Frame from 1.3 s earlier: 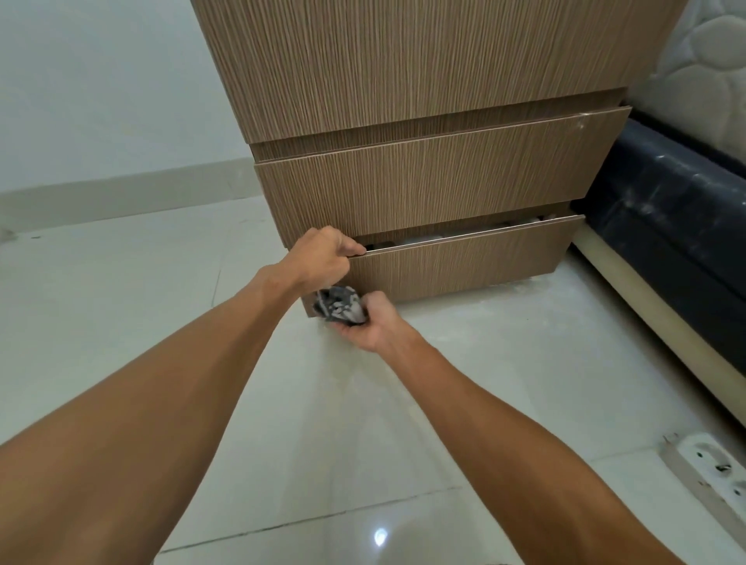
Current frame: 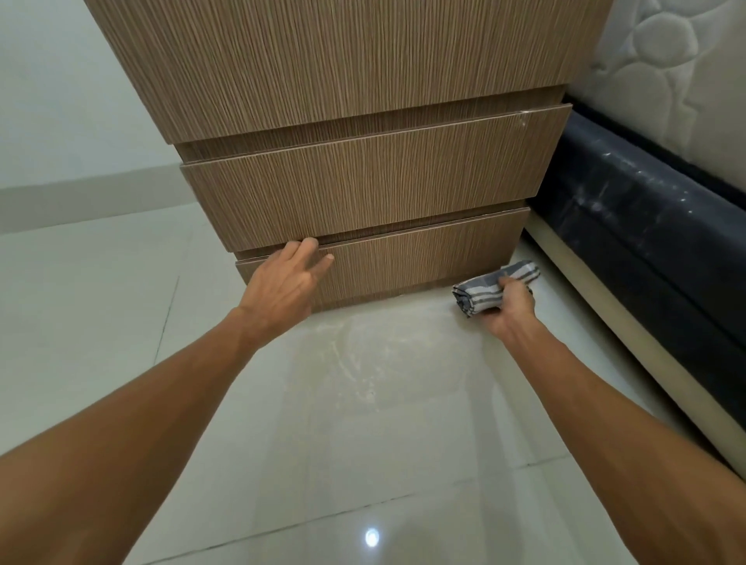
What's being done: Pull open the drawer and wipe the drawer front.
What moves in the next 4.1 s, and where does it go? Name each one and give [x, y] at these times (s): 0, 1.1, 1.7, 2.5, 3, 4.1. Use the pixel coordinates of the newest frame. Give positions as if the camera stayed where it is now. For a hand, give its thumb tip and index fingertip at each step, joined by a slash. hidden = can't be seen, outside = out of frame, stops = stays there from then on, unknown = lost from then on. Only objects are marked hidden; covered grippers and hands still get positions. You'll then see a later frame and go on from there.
grey plaid folded cloth: [494, 288] [280, 354] [33, 317] hidden outside outside
left hand: [291, 301]/[318, 258] [287, 297]/[309, 267] outside unknown
right hand: [494, 281]/[495, 277] [270, 322]/[266, 322] outside/[78, 321] unknown

